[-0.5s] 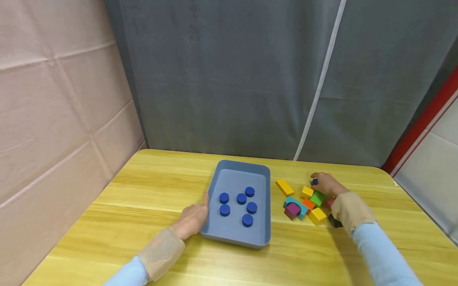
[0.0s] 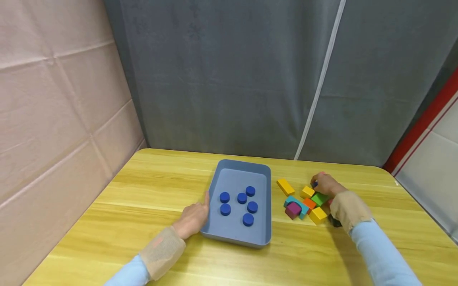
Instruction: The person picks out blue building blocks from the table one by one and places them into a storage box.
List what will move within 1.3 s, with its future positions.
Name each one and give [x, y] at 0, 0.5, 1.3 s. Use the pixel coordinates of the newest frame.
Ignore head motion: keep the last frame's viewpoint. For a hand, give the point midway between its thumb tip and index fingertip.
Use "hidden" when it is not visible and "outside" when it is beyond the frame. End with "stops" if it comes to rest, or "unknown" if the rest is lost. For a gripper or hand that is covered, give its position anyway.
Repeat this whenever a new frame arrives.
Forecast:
right hand: [316, 189] [319, 190] [316, 178]

